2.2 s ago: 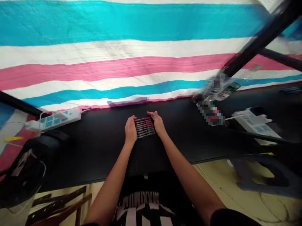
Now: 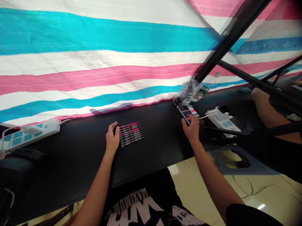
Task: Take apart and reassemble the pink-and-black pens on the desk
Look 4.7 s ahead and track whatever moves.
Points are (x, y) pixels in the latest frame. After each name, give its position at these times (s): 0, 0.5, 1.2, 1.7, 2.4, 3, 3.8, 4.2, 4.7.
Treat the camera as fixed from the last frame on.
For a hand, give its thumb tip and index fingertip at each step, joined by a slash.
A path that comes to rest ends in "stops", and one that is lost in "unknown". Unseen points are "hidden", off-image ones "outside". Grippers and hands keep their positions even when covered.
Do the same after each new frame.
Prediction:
pink-and-black pen: (129, 125) (129, 125) (129, 125) (126, 135) (129, 123) (125, 125) (125, 122) (123, 123) (123, 123)
pink pen grip section: hidden hidden hidden hidden hidden (130, 123) (133, 118) (138, 115) (137, 117)
left hand: (118, 127)/(118, 124) (121, 126)/(123, 123) (116, 132)/(121, 129) (117, 134)/(121, 132) (127, 124)/(130, 124) (126, 126)/(126, 125) (124, 124)/(125, 124) stops
right hand: (182, 119)/(185, 115) (134, 119)/(130, 117) (146, 127)/(136, 126) (135, 132)/(133, 131) (130, 121)/(131, 125) (129, 125)/(130, 122) (132, 120)/(133, 117) (139, 113)/(140, 113) (132, 120)/(132, 119)

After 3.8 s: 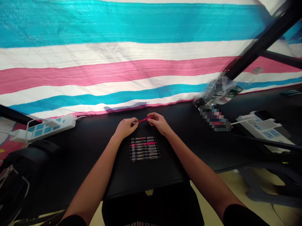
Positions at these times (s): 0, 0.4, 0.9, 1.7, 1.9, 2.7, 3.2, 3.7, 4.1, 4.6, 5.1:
pink pen grip section: (148, 118) (153, 115) (152, 117) (157, 115) stops
right hand: (147, 120)/(147, 117) (156, 112)/(156, 113) (147, 120)/(147, 119) (149, 116)/(151, 118) (149, 116)/(150, 117) (149, 116)/(150, 118) (149, 116)/(150, 117) (148, 120)/(150, 117) stops

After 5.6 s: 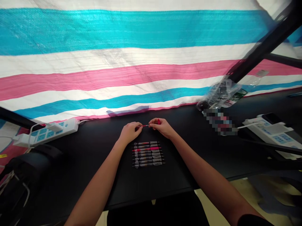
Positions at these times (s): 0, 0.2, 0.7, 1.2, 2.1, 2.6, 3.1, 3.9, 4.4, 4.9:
pink pen grip section: (158, 121) (157, 121) (157, 121) (155, 121) (155, 125) (154, 125) (152, 122) (151, 124) (145, 128) (145, 127)
left hand: (141, 127)/(141, 128) (140, 127)/(141, 128) (140, 127)/(141, 127) (139, 128)/(139, 128) (140, 129)/(141, 130) (139, 129)/(139, 129) (138, 128)/(138, 128) (139, 129)/(139, 129) (140, 130)/(139, 132) (140, 129)/(136, 131)
right hand: (148, 125)/(148, 124) (149, 123)/(149, 122) (149, 123)/(149, 123) (148, 124)/(148, 123) (145, 128)/(143, 124) (155, 116)/(151, 124) (155, 122)/(152, 121) (154, 123)/(150, 122) (146, 129)/(143, 127) (147, 128)/(145, 127)

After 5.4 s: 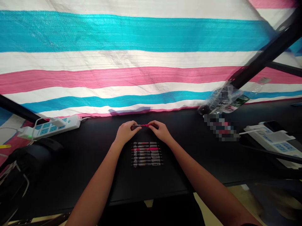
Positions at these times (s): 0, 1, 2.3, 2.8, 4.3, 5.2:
pink-and-black pen: (143, 126) (145, 122) (143, 122) (144, 127) (144, 127) (133, 128)
pink pen grip section: (148, 125) (149, 123) (148, 123) (147, 127) (148, 127) (141, 129)
left hand: (140, 127)/(138, 127) (134, 119)/(131, 116) (135, 123)/(137, 121) (139, 129)/(142, 128) (141, 128)/(143, 127) (118, 118)/(125, 126)
right hand: (149, 126)/(148, 126) (150, 123)/(150, 124) (150, 125)/(150, 124) (148, 127)/(148, 126) (150, 124)/(154, 134) (145, 127)/(148, 133)

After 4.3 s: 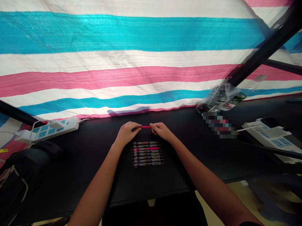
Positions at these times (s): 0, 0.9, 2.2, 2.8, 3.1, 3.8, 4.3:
pink-and-black pen: (143, 127) (133, 128) (128, 127) stops
pink pen grip section: (148, 127) (141, 129) (135, 127) stops
left hand: (140, 128)/(142, 127) (117, 119)/(124, 126) (113, 122)/(118, 125) (116, 122)/(118, 123) (118, 123)/(118, 122) (118, 122)/(118, 125) (117, 123)/(117, 126)
right hand: (149, 124)/(154, 134) (145, 127)/(148, 133) (148, 124)/(150, 130) (149, 124)/(149, 127) stops

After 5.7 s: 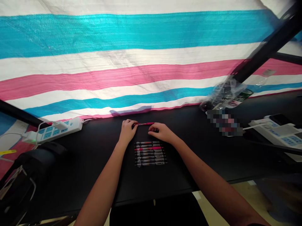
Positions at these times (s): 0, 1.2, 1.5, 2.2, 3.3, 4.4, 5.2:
grey-and-black pen: (148, 143) (144, 126) (144, 127) (143, 127) (146, 125) stops
left hand: (138, 125)/(136, 123) (140, 123)/(139, 130) (139, 123)/(135, 132) (136, 121)/(133, 132) (142, 128)/(141, 130) (142, 129)/(142, 129) (142, 128)/(140, 128)
right hand: (149, 132)/(149, 132) (149, 125)/(150, 126) (148, 129)/(150, 124) (149, 128)/(151, 125) (155, 120)/(156, 116) (153, 124)/(152, 123) (151, 126)/(153, 125)

